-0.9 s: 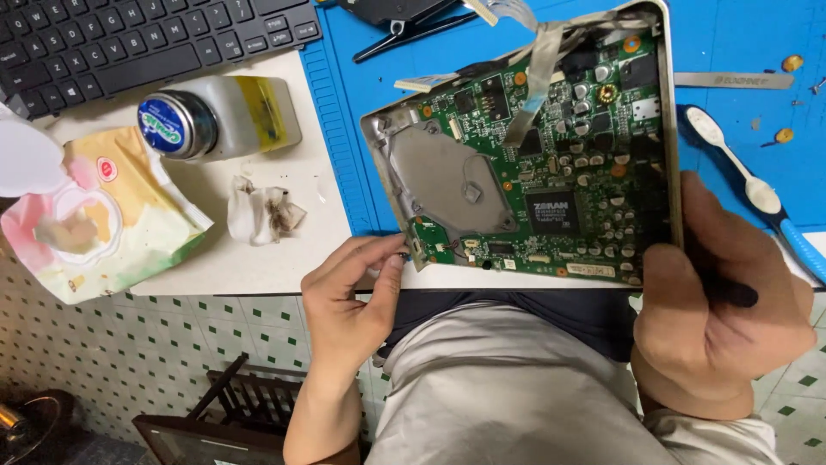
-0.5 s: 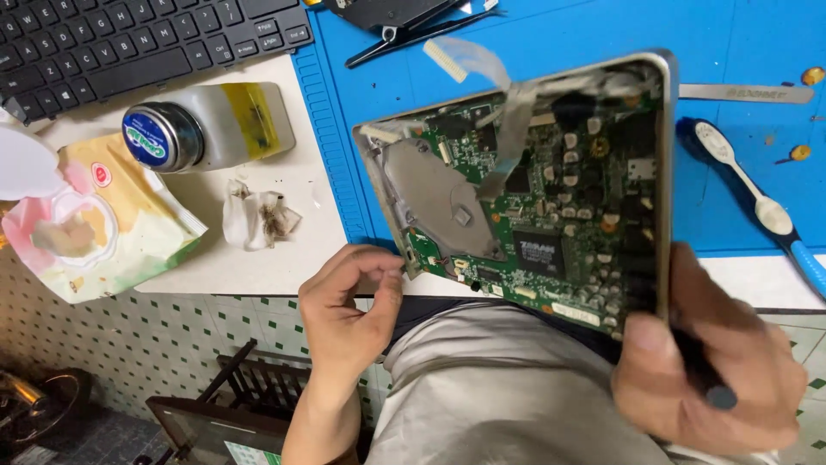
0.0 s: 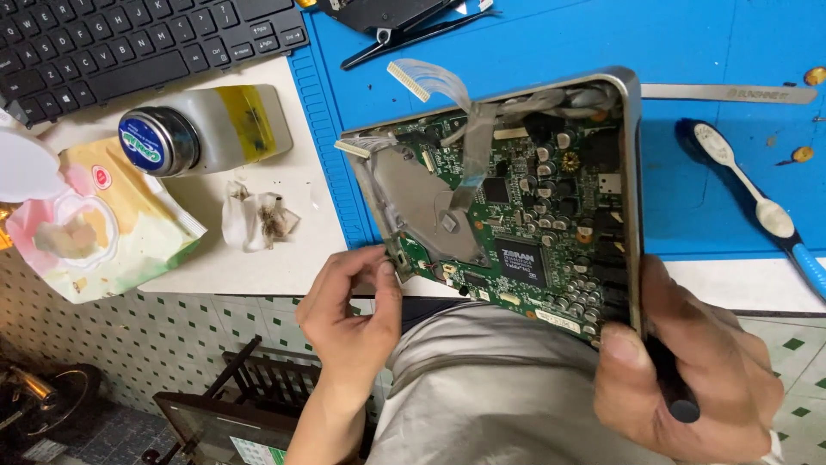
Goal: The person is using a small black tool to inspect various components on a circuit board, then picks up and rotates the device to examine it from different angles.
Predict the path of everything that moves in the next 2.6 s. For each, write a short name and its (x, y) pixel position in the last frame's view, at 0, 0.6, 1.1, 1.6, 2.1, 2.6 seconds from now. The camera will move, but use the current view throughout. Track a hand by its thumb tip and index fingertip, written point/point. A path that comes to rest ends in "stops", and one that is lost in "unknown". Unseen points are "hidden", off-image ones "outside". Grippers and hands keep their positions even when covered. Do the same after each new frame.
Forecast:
open silver device with green circuit board: (497, 213) (500, 216) (502, 226) (501, 200) (488, 180) (490, 184)
small black screwdriver: (671, 377) (672, 387) (668, 405) (675, 342) (651, 257) (731, 440)
left hand: (383, 265)/(384, 256) (400, 270)/(387, 270) (400, 265)/(388, 246) (398, 265)/(398, 255) (384, 268)/(377, 253) (388, 281)/(382, 274)
right hand: (613, 333)/(663, 275) (613, 339)/(663, 273) (611, 348)/(659, 293) (621, 301)/(673, 256) (636, 239)/(649, 197) (692, 402)/(635, 354)

